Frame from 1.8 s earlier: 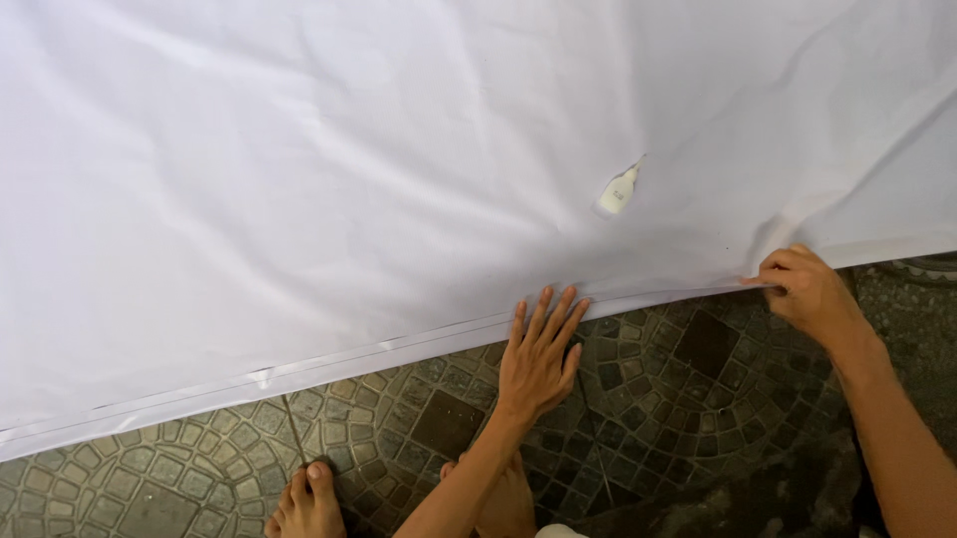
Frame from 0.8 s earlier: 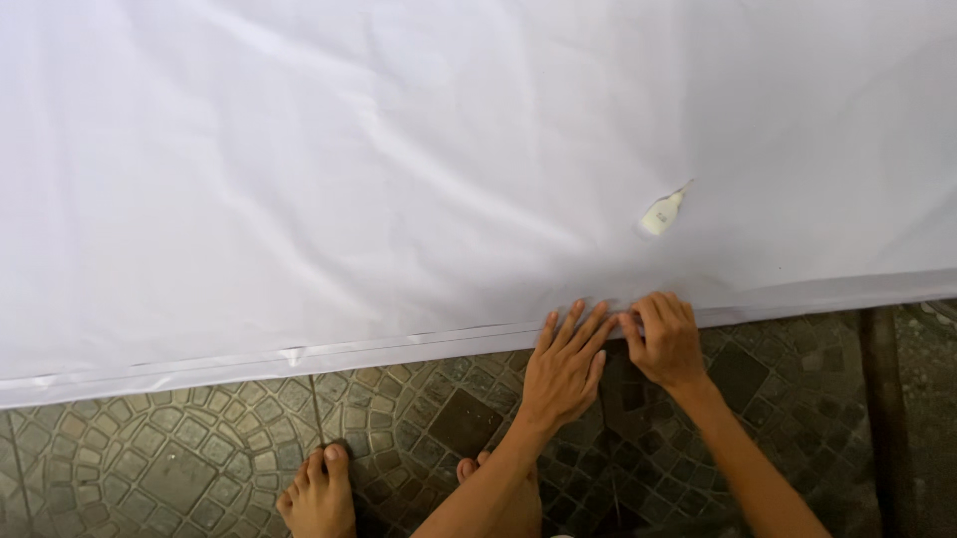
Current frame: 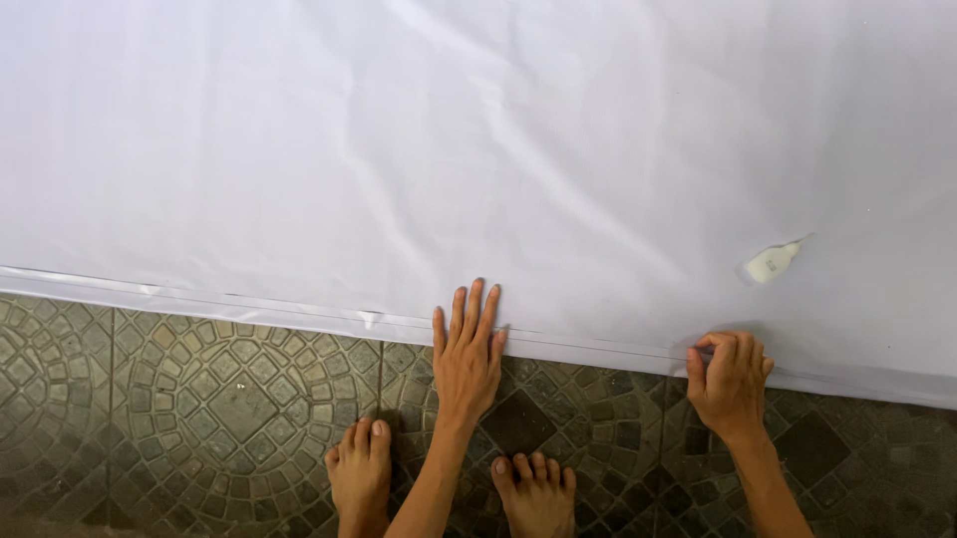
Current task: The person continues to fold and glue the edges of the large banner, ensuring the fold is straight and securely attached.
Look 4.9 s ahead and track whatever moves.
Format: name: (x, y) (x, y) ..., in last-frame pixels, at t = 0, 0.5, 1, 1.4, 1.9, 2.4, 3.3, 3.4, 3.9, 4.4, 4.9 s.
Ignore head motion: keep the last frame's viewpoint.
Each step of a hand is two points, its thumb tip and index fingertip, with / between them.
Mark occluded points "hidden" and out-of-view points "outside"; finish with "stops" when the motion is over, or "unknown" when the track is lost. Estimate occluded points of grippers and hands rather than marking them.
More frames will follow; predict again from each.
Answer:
small white glue bottle: (772, 262) (772, 262) (772, 262) (758, 247) (566, 324) (536, 336) (681, 243) (682, 240) (688, 211) stops
large white banner: (508, 172) (503, 172) (517, 172) (504, 173) (488, 182) (495, 191) (512, 192) (510, 192) (507, 198) (510, 192) (511, 189)
left hand: (505, 329)/(496, 288) (510, 330)/(501, 289) (517, 336)/(514, 328) (526, 355)/(514, 341) (516, 348)/(509, 343) (517, 346)/(504, 339) (517, 336)/(506, 336) (518, 336)/(505, 336) (515, 339)/(503, 336) (512, 334)/(503, 335) (515, 333)/(495, 322)
right hand: (687, 353)/(706, 349) (515, 340)/(528, 337) (752, 294)/(790, 298) (742, 252)/(762, 261) (569, 331)/(562, 316) (543, 345)/(538, 341) (675, 251)/(685, 233) (675, 247)/(684, 232) (648, 345)/(664, 353) (653, 350)/(677, 362) (654, 348)/(679, 362)

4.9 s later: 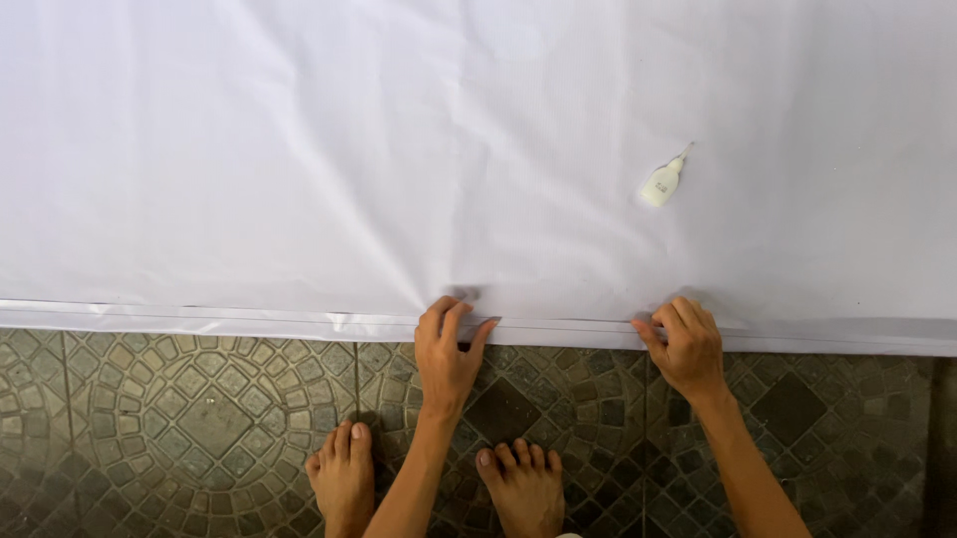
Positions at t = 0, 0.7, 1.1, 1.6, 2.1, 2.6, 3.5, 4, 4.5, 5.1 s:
small white glue bottle: (662, 181) (662, 181) (662, 181) (662, 181) (662, 181) (661, 172) (771, 331) (828, 327) (818, 267) (752, 311)
large white banner: (478, 170) (468, 170) (471, 168) (472, 168) (472, 166) (486, 120) (575, 118) (610, 118) (640, 146) (609, 161)
left hand: (493, 319)/(471, 309) (540, 345)/(551, 309) (557, 377)/(566, 327) (505, 381)/(526, 335) (538, 385)/(544, 331) (542, 351)/(543, 332) (677, 337)/(681, 336) (742, 332)/(733, 333) (750, 323)/(741, 327) (697, 335)/(709, 329)
right hand: (634, 322)/(660, 334) (632, 320)/(656, 328) (625, 321)/(642, 312) (549, 392)/(540, 335) (554, 386)/(548, 335) (661, 181)/(686, 184) (744, 333)/(772, 331) (798, 326)/(824, 325) (794, 269)/(816, 258) (732, 310)/(739, 305)

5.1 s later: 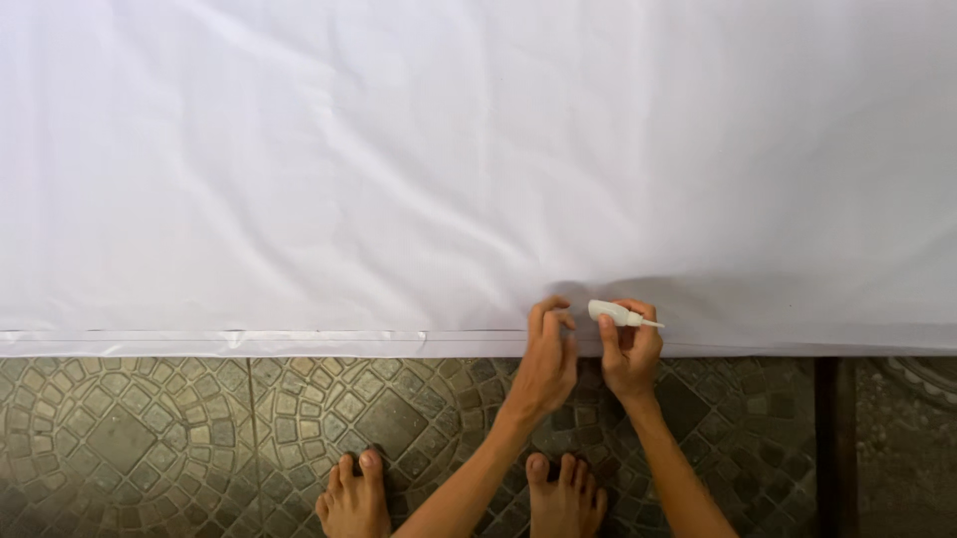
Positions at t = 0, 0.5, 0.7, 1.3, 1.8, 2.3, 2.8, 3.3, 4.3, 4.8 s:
small white glue bottle: (616, 314) (521, 317) (486, 316) (490, 324) (540, 331) (582, 306) (579, 247) (588, 220) stops
large white banner: (471, 176) (439, 180) (430, 188) (424, 194) (443, 193) (447, 190) (442, 189) (443, 190) (428, 188) (451, 174)
left hand: (569, 338)/(574, 333) (472, 357)/(465, 338) (466, 356)/(463, 344) (461, 335)/(459, 338) (461, 334)/(461, 338) (467, 335)/(465, 337) (512, 331)/(506, 326) (498, 332)/(496, 325) (453, 398)/(461, 347) (536, 397)/(547, 343)
right hand: (604, 313)/(613, 308) (523, 324)/(516, 311) (502, 325)/(488, 311) (495, 329)/(485, 325) (545, 337)/(534, 332) (590, 316)/(591, 303) (578, 249)/(575, 238) (496, 397)/(493, 343) (553, 386)/(532, 347) (595, 236)/(613, 232)

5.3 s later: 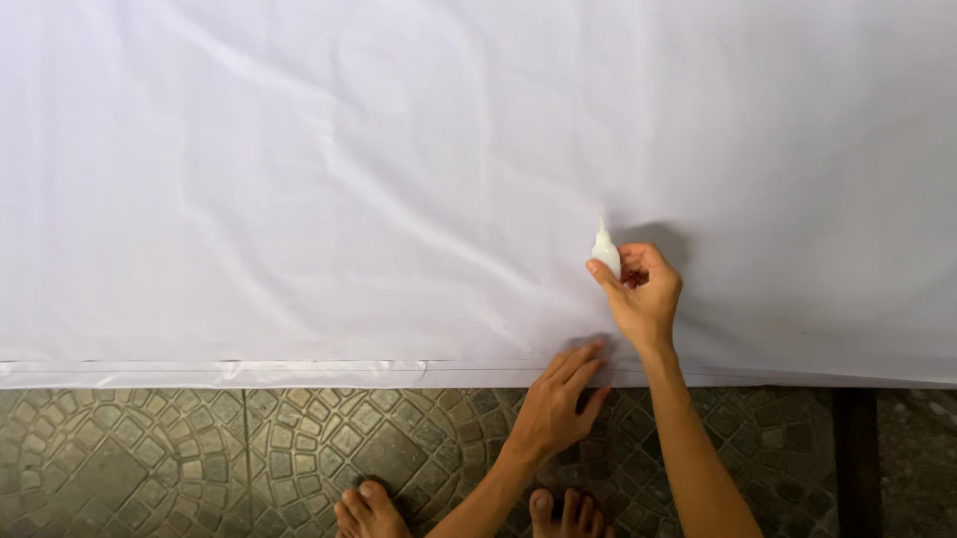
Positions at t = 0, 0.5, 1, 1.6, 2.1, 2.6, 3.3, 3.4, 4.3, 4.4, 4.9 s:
small white glue bottle: (604, 253) (642, 283) (634, 293) (726, 259) (721, 255) (721, 255) (721, 255) (721, 255) (624, 356) (620, 357) (651, 363)
large white banner: (478, 191) (503, 166) (507, 164) (533, 183) (555, 197) (565, 189) (555, 194) (554, 196) (534, 199) stops
left hand: (609, 385)/(607, 359) (638, 361)/(636, 354) (631, 359)/(639, 352) (662, 362)/(655, 363) (661, 360)/(652, 359) (691, 411)/(695, 359) (599, 376)/(599, 352) (600, 377)/(600, 360) (595, 369)/(578, 389) stops
right hand: (591, 262)/(613, 258) (621, 288)/(638, 286) (613, 293)/(629, 290) (695, 261)/(722, 252) (688, 356)/(703, 358) (688, 352)/(708, 348) (694, 324)/(752, 296) (693, 294)/(762, 262) (627, 364)/(614, 354) (622, 365)/(611, 357) (658, 374)/(654, 371)

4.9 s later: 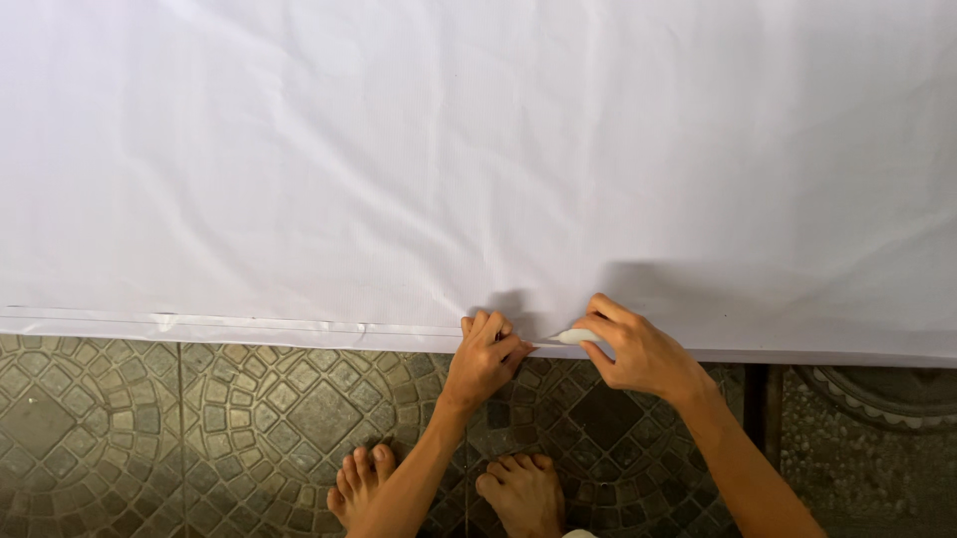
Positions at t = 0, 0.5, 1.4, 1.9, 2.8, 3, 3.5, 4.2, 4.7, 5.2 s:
small white glue bottle: (577, 336) (619, 335) (634, 242) stops
large white banner: (478, 176) (482, 182) (482, 175) (477, 174) (473, 174) (470, 172) (484, 173) (489, 168) (487, 170) (496, 167)
left hand: (530, 340)/(509, 359) (528, 343)/(512, 357) (531, 342)/(530, 345) (521, 355)/(528, 343) (526, 361)/(534, 343) (534, 379)/(541, 340) (520, 393)/(536, 347) (581, 395)/(597, 345) (570, 390)/(589, 347) (540, 371)/(550, 345)
right hand: (583, 347)/(580, 344) (623, 345)/(612, 337) (635, 270)/(658, 253) (541, 388)/(530, 359) (551, 389)/(538, 347) (555, 388)/(542, 349) (573, 394)/(561, 351) (599, 394)/(599, 350) (625, 381)/(618, 348) (649, 358)/(646, 339)

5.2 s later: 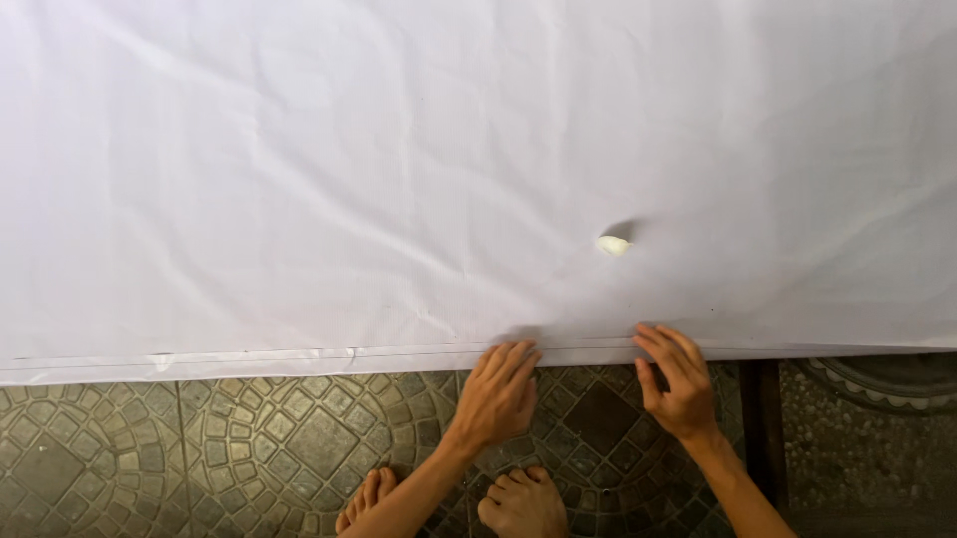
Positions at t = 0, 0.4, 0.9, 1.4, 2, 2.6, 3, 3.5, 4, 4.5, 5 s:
small white glue bottle: (613, 245) (613, 245) (613, 245) (613, 245) (613, 245) (613, 245) (613, 245) (613, 245) (670, 270) (674, 332) (651, 335)
large white banner: (471, 182) (513, 182) (524, 175) (508, 141) (545, 153) (532, 149) (527, 154) (545, 157) (556, 155) (553, 176) (550, 182)
left hand: (533, 379)/(540, 352) (642, 352)/(645, 338) (659, 343)/(650, 335) (661, 336)/(650, 335) (669, 337)/(657, 328) (663, 328)/(651, 325) (664, 331)/(651, 329) (660, 355)/(659, 336) (657, 354)/(667, 341) (673, 369)/(673, 349) (681, 386)/(677, 354)
right hand: (639, 357)/(635, 339) (672, 335)/(690, 334) (686, 331)/(704, 324) (688, 327)/(692, 325) (685, 326)/(687, 322) (680, 326)/(684, 322) (681, 329)/(685, 325) (622, 283)/(649, 239) (676, 279)/(664, 252) (690, 341)/(675, 320) (662, 342)/(646, 332)

